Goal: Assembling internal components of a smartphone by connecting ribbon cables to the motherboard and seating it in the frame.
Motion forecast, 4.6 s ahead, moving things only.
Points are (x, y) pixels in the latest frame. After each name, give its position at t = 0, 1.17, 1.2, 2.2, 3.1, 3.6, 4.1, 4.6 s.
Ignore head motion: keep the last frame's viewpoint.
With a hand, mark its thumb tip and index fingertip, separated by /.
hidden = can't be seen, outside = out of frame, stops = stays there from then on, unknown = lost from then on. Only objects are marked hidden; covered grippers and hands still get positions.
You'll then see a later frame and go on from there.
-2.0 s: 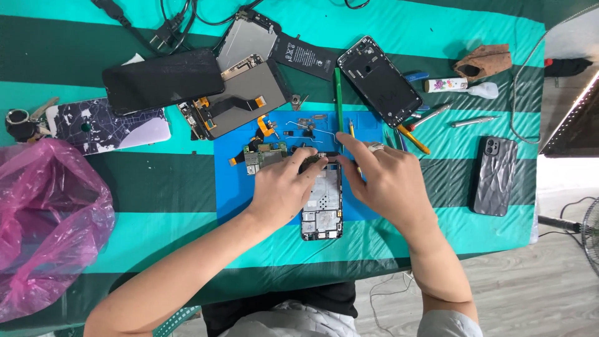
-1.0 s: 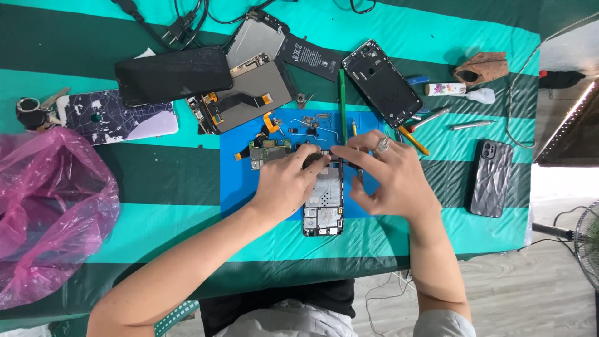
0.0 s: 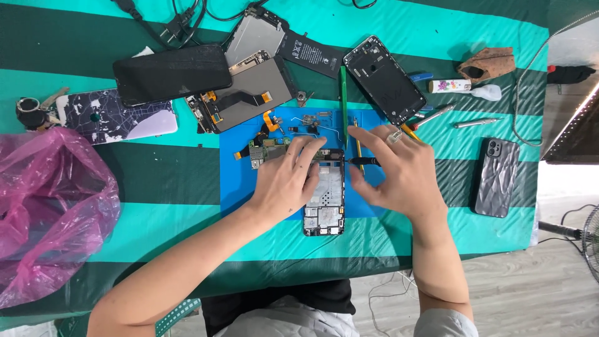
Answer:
black precision screwdriver: (369, 161) (376, 159) (377, 159) (419, 136) (414, 136) (394, 150) stops
left hand: (311, 164)/(325, 141) (312, 164)/(324, 144) (312, 164)/(324, 143) (312, 165)/(321, 141) (313, 163)/(321, 157) stops
right hand: (351, 167)/(345, 131) (356, 154)/(358, 122) (358, 151)/(358, 122) (406, 123)/(408, 103) (405, 135)/(398, 121) (390, 149)/(375, 131) (394, 151)/(379, 127) (391, 154)/(382, 134)

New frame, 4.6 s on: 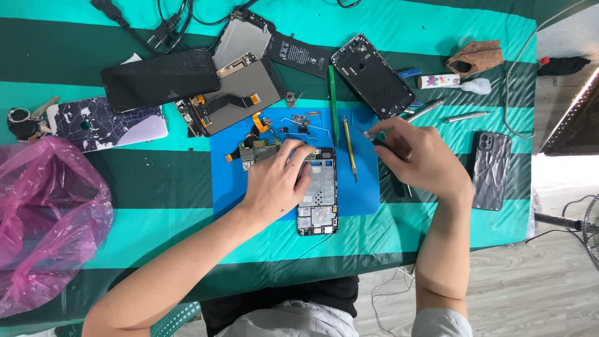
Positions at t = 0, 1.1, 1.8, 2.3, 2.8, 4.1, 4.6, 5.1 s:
black precision screwdriver: (389, 147) (346, 140) (345, 143) (345, 142) (341, 145) (323, 134) (326, 140) (329, 146)
right hand: (382, 151)/(372, 131) (330, 145)/(345, 122) (329, 147)/(347, 129) (328, 144)/(346, 126) (331, 148)/(332, 132) (324, 131)/(324, 126) (330, 151)/(305, 130) (321, 152)/(315, 132)

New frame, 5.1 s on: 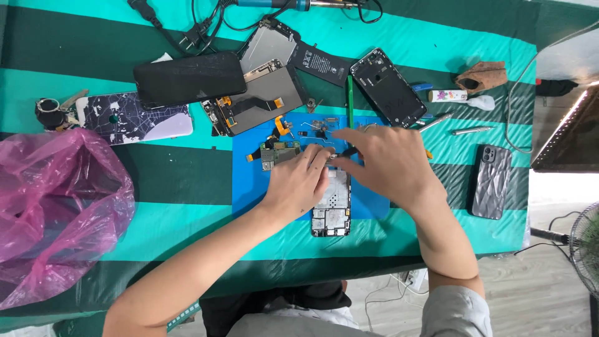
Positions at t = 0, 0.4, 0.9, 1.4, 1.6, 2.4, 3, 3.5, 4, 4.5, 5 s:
black precision screwdriver: (350, 151) hidden hidden hidden hidden hidden (398, 143) (419, 136) (411, 146) (378, 148) (361, 148)
right hand: (342, 157)/(337, 137) (345, 152)/(339, 142) (345, 159)/(324, 139) (344, 152)/(333, 136) (347, 162)/(330, 140) (348, 154)/(335, 129) (389, 147)/(375, 134) (415, 138)/(405, 128) (405, 150)/(397, 132) (372, 152)/(377, 145) (347, 153)/(369, 131)

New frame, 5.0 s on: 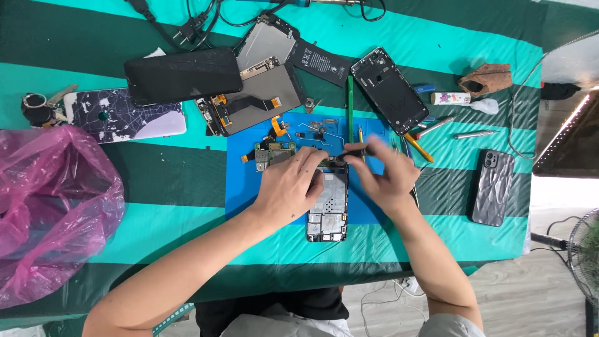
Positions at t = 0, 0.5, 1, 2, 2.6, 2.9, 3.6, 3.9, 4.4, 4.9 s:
black precision screwdriver: (358, 152) (352, 153) (351, 154) (343, 157) (340, 158) (339, 159) (342, 158) (341, 156) (342, 157) (356, 150)
right hand: (344, 156)/(367, 135) (343, 157)/(355, 138) (341, 157)/(353, 139) (340, 160)/(340, 144) (337, 162)/(335, 147) (338, 164)/(334, 148) (336, 157)/(339, 141) (341, 158)/(338, 141) (332, 157)/(339, 139) (342, 154)/(328, 150)

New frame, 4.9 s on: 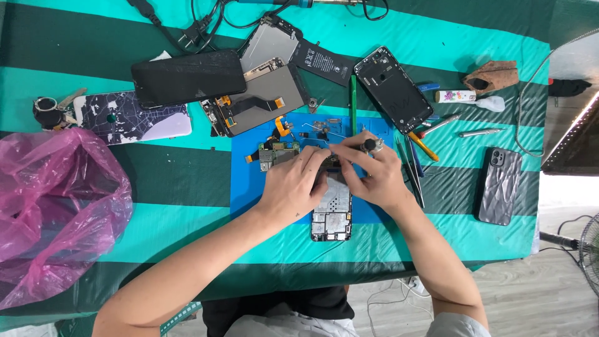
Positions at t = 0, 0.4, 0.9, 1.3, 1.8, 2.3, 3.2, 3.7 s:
black precision screwdriver: (359, 149) (364, 146) (356, 150) (352, 151) (347, 156) (347, 153) (376, 138) (408, 132)
left hand: (321, 172)/(329, 155) (322, 170)/(330, 155) (323, 170)/(328, 159) (323, 171)/(328, 158) (322, 171)/(328, 157) (324, 173)/(328, 158) (322, 169)/(331, 157) (330, 156)/(323, 158)
right hand: (346, 152)/(332, 149) (354, 149)/(373, 117) (341, 154)/(358, 125) (338, 155)/(352, 129) (336, 156)/(342, 136) (337, 158)/(344, 131) (358, 143)/(391, 109) (385, 134)/(423, 107)

